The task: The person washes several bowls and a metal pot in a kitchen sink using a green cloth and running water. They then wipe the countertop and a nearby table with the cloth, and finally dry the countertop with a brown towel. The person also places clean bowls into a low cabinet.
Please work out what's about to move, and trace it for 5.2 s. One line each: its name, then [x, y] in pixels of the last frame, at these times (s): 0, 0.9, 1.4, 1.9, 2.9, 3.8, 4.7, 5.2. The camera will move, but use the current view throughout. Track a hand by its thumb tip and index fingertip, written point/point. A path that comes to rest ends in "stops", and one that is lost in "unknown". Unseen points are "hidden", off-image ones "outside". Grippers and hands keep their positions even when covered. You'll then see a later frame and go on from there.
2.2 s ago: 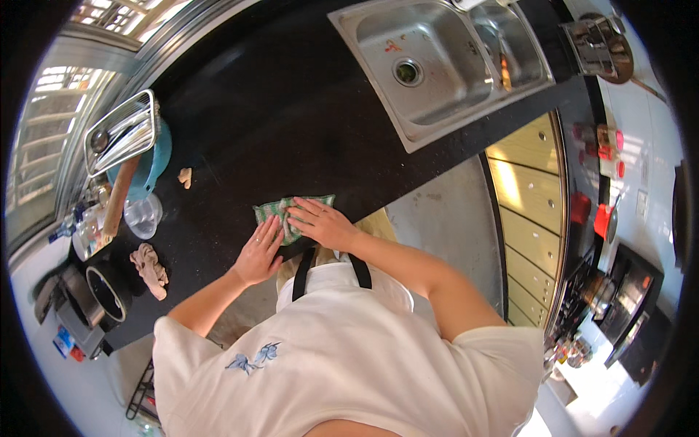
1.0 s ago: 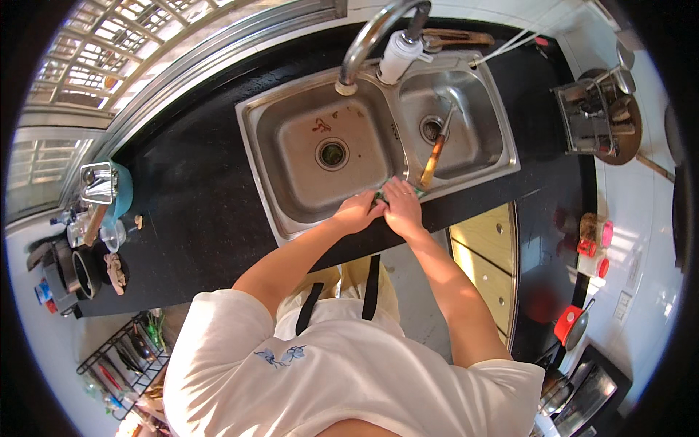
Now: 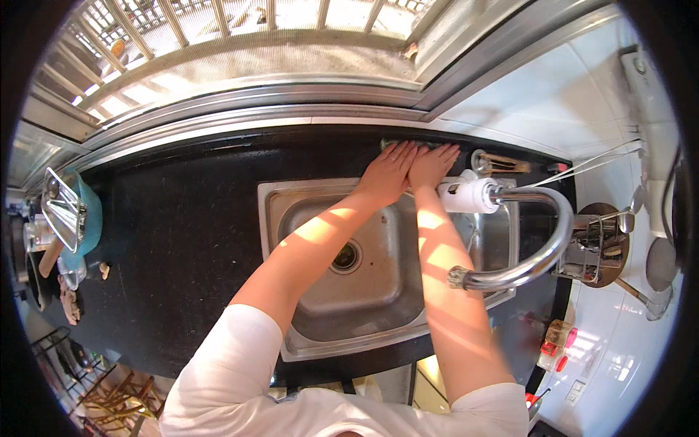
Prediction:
green striped cloth: [415, 150] [260, 207] [288, 305] [364, 289] [404, 266] [354, 259] [377, 266] [383, 253]
white faucet lever: [478, 214] [478, 214] [482, 205] [486, 197] [484, 207] stops
left hand: [411, 179]/[416, 147] [276, 233]/[259, 205] [292, 322]/[288, 303] [376, 291]/[365, 276] [390, 248]/[398, 241] [350, 240]/[362, 238] [367, 232]/[380, 236] [370, 238]/[384, 243]
right hand: [425, 146]/[450, 143] [277, 217]/[275, 201] [300, 304]/[301, 297] [456, 212]/[463, 190] [427, 218]/[403, 211] [348, 231]/[357, 240] [361, 241]/[367, 241] [388, 200]/[383, 212]

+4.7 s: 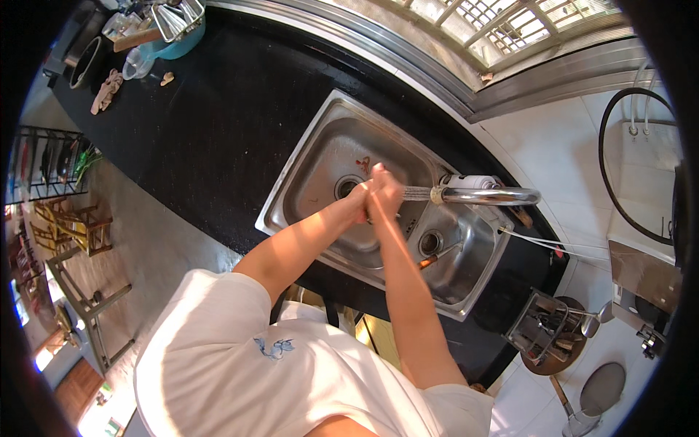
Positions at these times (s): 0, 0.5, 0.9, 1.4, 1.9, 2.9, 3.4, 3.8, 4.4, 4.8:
green striped cloth: [371, 203] [382, 198] [377, 188] [393, 193] [403, 199] [402, 198] [397, 192] [393, 188] [388, 183] [405, 229]
white faucet lever: [478, 203] [478, 203] [478, 203] [478, 203] [478, 203] [478, 203] [478, 203] [478, 203] [481, 186] [479, 207]
left hand: [379, 175]/[387, 185] [379, 179]/[386, 192] [373, 158]/[387, 183] [392, 184]/[410, 198] [408, 224]/[401, 226] [408, 205]/[413, 215] [388, 212]/[382, 214] [390, 204]/[383, 205] [400, 187]/[388, 206] [411, 222]/[406, 242]
right hand: [374, 170]/[376, 178] [409, 159]/[400, 167] [379, 221]/[367, 207] [408, 195]/[394, 170] [391, 174]/[379, 171] [412, 186]/[400, 164] [399, 168]/[389, 190] [407, 182]/[404, 184] [501, 196]/[485, 188] [415, 198]/[408, 186]

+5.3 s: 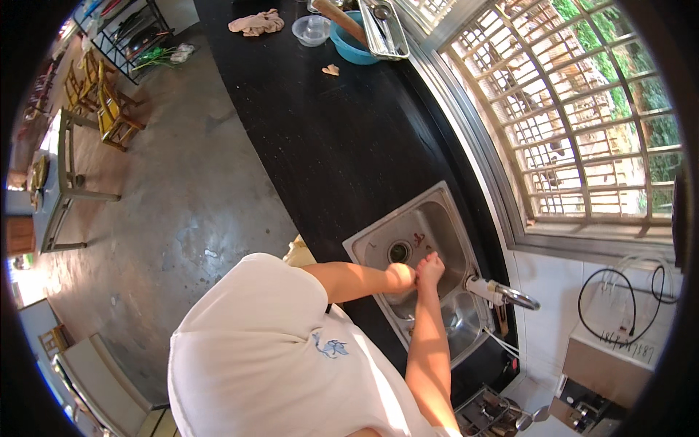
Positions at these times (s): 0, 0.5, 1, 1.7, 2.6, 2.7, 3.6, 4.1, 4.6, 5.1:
green striped cloth: [422, 279] [402, 260] [202, 296] [88, 301] [49, 285] [48, 284] [44, 232] [38, 202] [40, 167] [55, 135]
left hand: [416, 287]/[408, 282] [400, 279]/[387, 273] [198, 304]/[202, 296] [85, 304]/[89, 295] [50, 295]/[52, 295] [46, 289]/[49, 291] [43, 240]/[42, 231] [37, 207]/[37, 200] [41, 167]/[39, 163] [54, 140]/[57, 132]
right hand: [435, 251]/[428, 260] [411, 246]/[406, 250] [211, 285]/[203, 281] [79, 298]/[83, 304] [45, 274]/[46, 271] [44, 274]/[44, 272] [46, 236]/[45, 225] [39, 204]/[39, 194] [42, 165]/[42, 156] [57, 132]/[56, 124]

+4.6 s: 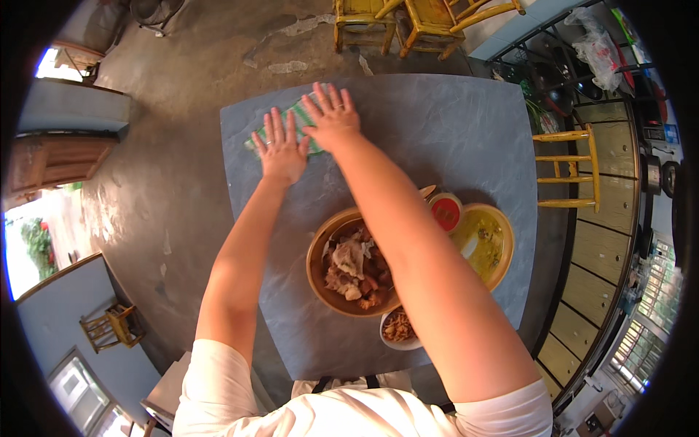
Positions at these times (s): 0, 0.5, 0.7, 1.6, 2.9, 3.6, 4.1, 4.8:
green striped cloth: [295, 128] [465, 133] [478, 144] [446, 333] [479, 312] [494, 301] [537, 343] [571, 381]
left hand: [310, 137]/[292, 111] [462, 146]/[472, 128] [451, 150]/[472, 139] [285, 300]/[282, 283] [456, 332]/[456, 307] [473, 313]/[484, 302] [534, 333]/[531, 327] [574, 375]/[570, 373]
right hand: [306, 128]/[308, 95] [479, 135]/[485, 112] [468, 148]/[476, 120] [424, 326]/[446, 317] [458, 321]/[474, 303] [479, 308]/[488, 293] [537, 351]/[537, 344] [568, 384]/[566, 382]

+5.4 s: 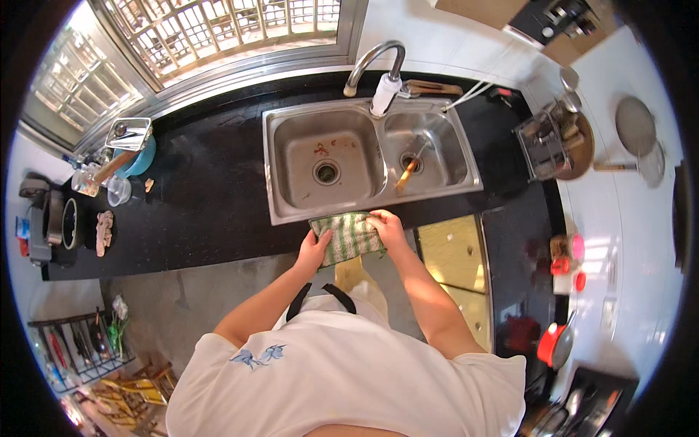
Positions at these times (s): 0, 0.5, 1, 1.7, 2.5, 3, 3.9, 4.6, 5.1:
green striped cloth: [347, 236] [391, 50] [365, 69] [387, 172] stops
brown towel: [104, 232] [104, 232] [104, 232] [104, 232] [104, 232] [122, 246] [278, 123] [330, 88] [327, 96]
left hand: [330, 233]/[329, 229] [362, 47]/[350, 26] [365, 93]/[355, 65] [366, 205]/[360, 180] [144, 251]/[131, 243] [129, 235]/[128, 233] [217, 107]/[224, 107] [301, 104]/[312, 87] [302, 112]/[316, 100]
right hand: [370, 221]/[369, 219] [420, 48]/[425, 37] [374, 79]/[365, 64] [398, 158]/[400, 153] [272, 199]/[266, 189] [236, 212]/[231, 202] [343, 130]/[337, 127] [368, 92]/[383, 87] [364, 89]/[390, 85]

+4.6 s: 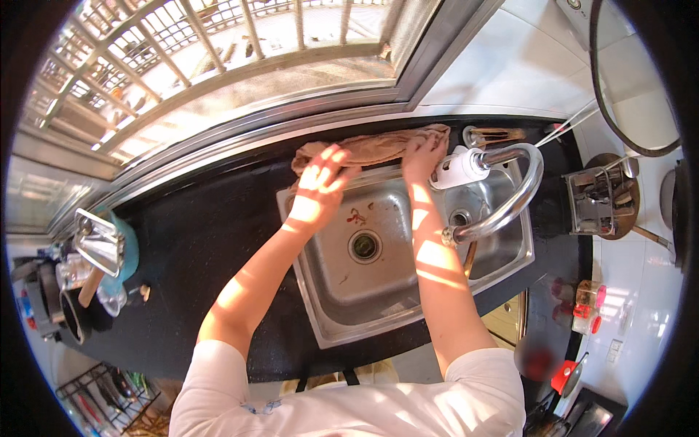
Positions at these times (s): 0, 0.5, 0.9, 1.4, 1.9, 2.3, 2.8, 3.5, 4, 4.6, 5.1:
brown towel: [371, 149] [363, 150] [244, 177] [214, 282] [159, 240] [201, 214] [277, 307] [275, 345] [150, 346] [131, 331] [257, 313]
left hand: [331, 178]/[347, 156] [327, 177]/[347, 159] [212, 210]/[218, 188] [224, 316]/[217, 294] [171, 252]/[153, 239] [208, 226]/[199, 203] [292, 325]/[282, 299] [289, 361]/[277, 340] [172, 358]/[157, 346] [142, 339]/[132, 329] [265, 334]/[256, 314]
right hand: [416, 140]/[436, 130] [408, 130]/[442, 125] [278, 171]/[314, 147] [234, 285]/[217, 265] [158, 236]/[152, 230] [224, 212]/[212, 193] [302, 316]/[289, 287] [302, 348]/[278, 322] [152, 355]/[138, 338] [132, 332]/[122, 322] [269, 319]/[255, 301]

